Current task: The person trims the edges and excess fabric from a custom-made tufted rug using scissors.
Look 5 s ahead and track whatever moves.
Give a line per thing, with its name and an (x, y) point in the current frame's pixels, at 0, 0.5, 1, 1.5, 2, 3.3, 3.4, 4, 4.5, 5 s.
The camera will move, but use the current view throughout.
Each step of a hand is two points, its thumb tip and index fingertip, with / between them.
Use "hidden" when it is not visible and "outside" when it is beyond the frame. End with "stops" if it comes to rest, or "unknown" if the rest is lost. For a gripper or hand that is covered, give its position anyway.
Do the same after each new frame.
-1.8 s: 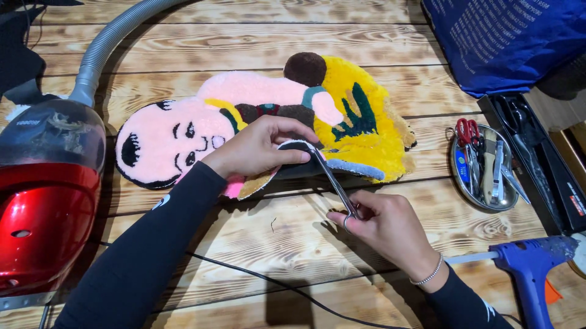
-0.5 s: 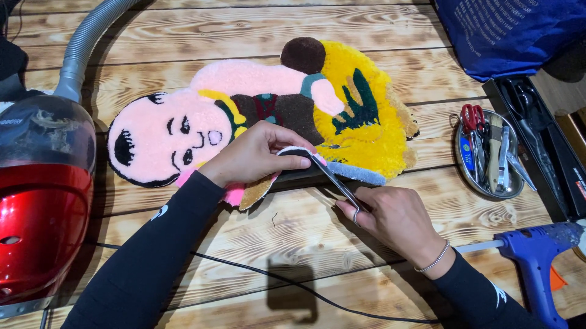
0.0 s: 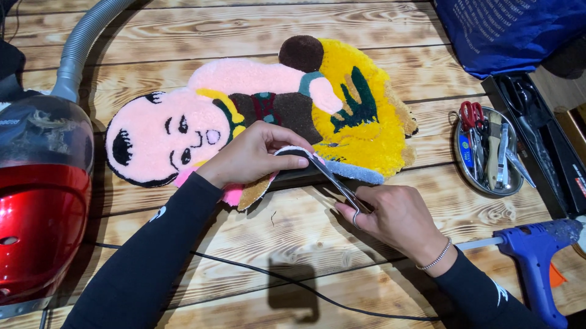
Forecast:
silver metal scissors: (337, 186) (336, 185) (336, 183) (336, 187) (335, 186) (324, 190) (324, 192) (336, 193) (353, 190) (355, 187)
left hand: (304, 165)/(313, 153) (305, 168)/(313, 158) (304, 171)/(311, 162) (303, 175)/(310, 166) (304, 178)/(312, 169) (303, 187)/(311, 177) (304, 191)/(313, 181) (303, 188)/(309, 179) (305, 186)/(312, 171) (306, 186)/(311, 176)
right hand: (339, 211)/(369, 213) (339, 206)/(369, 212) (342, 203)/(363, 207) (337, 208)/(362, 211) (338, 205)/(359, 205) (325, 214)/(344, 207) (322, 218)/(350, 213) (332, 220)/(360, 217) (350, 220)/(381, 211) (368, 208)/(382, 185)

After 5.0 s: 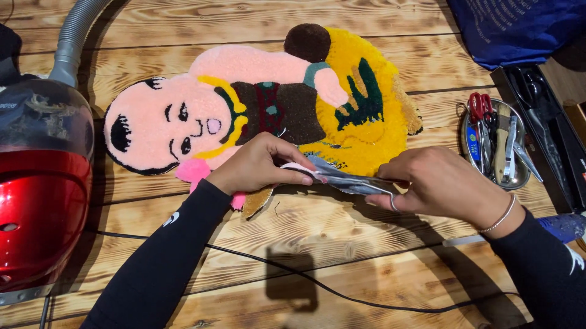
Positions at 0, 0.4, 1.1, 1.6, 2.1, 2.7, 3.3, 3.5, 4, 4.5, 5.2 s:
silver metal scissors: (357, 184) (341, 178) (335, 178) stops
right hand: (371, 206)/(385, 182) (369, 192)/(369, 177) (354, 198)/(364, 182) (352, 200)/(365, 184) (353, 195)/(367, 188) (357, 196)/(367, 186) (349, 199)/(364, 187) (351, 199)/(366, 187) (350, 203)/(363, 190) (354, 202)/(363, 191) (354, 203)/(370, 192)

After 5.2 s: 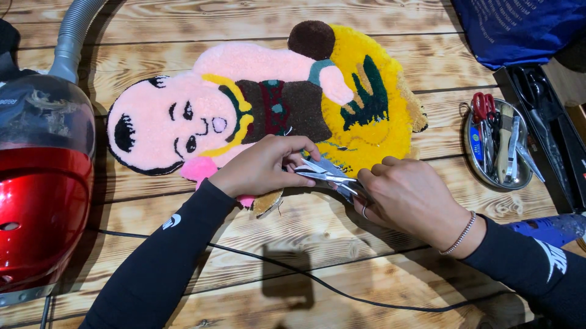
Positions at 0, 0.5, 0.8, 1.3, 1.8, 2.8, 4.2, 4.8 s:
left hand: (312, 184)/(315, 163) (313, 185)/(314, 162) (314, 185)/(317, 161) (316, 186)/(318, 158) (315, 186)/(318, 154) (315, 188)/(317, 154) (306, 194)/(298, 176) (307, 188)/(299, 177)

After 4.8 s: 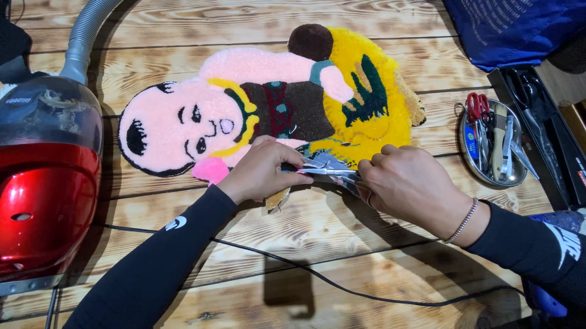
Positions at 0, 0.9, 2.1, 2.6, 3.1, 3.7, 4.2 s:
silver metal scissors: (337, 173) (336, 169) (336, 165) (336, 165) (334, 165) (368, 142) (348, 150)
left hand: (308, 184)/(301, 174) (312, 183)/(307, 170) (311, 183)/(300, 171) (311, 184)/(304, 168) (311, 184)/(303, 169) (311, 184)/(303, 170) (302, 194)/(309, 178)
right hand: (365, 191)/(378, 180) (360, 189)/(374, 174) (367, 179)/(381, 171) (377, 171)/(382, 171) (368, 174)/(376, 171) (382, 175)/(415, 151) (342, 183)/(372, 185)

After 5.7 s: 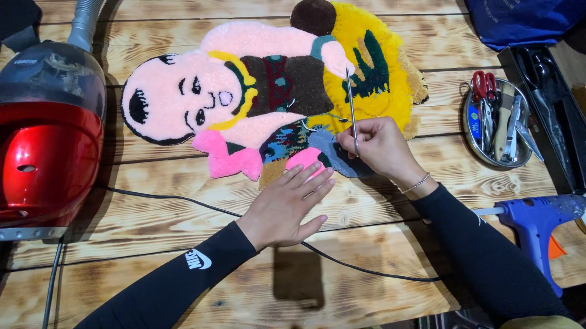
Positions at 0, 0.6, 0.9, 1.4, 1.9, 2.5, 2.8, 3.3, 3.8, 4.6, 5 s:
tufted rug of a child figure: (280, 87) (280, 87) (280, 87) (280, 87) (278, 81) (285, 84) (281, 87) (286, 85) (286, 79) stops
silver metal scissors: (353, 111) (360, 110) (362, 111) (361, 110) (359, 108) (310, 190) (329, 157) (339, 126) (373, 161) (363, 190) (356, 188)
left hand: (324, 220)/(331, 181) (281, 204)/(278, 196) (300, 195)/(291, 175) (291, 177)/(293, 168) (279, 185)/(284, 170) (290, 175)/(296, 149) (301, 183)/(294, 160) (310, 160)/(308, 146) (315, 162)/(301, 151) (314, 162)/(316, 158) (315, 165)/(320, 158)
right hand: (338, 138)/(341, 146) (348, 138)/(344, 143) (350, 142)/(343, 141) (348, 142)/(342, 141) (347, 145)/(342, 139) (319, 195)/(323, 171) (320, 167)/(331, 157) (323, 149)/(333, 140) (384, 202)/(406, 193) (387, 229)/(393, 198) (381, 228)/(387, 200)

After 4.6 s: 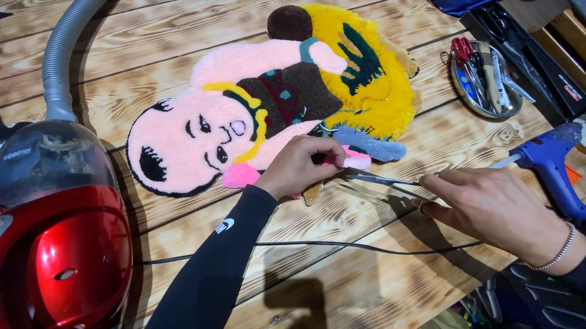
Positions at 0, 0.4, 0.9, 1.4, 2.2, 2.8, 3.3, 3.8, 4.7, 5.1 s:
silver metal scissors: (389, 182) (384, 182) (388, 180) (389, 181) (391, 167) (348, 154) (349, 151) (356, 147) (362, 143) (355, 147)
left hand: (337, 170)/(338, 165) (339, 172)/(340, 164) (340, 171)/(332, 160) (339, 171)/(341, 166) (328, 186)/(330, 162) (317, 185)/(312, 173) (318, 205)/(303, 197) (328, 205)/(320, 206) (305, 203)/(289, 191) (288, 201)/(285, 197)
right hand: (426, 212)/(421, 180) (424, 213)/(419, 184) (421, 210)/(421, 184) (428, 214)/(425, 184) (394, 204)/(405, 196) (348, 189)/(364, 178) (348, 186)/(364, 181) (353, 182)/(369, 181) (358, 178)/(366, 175) (353, 182)/(364, 180)

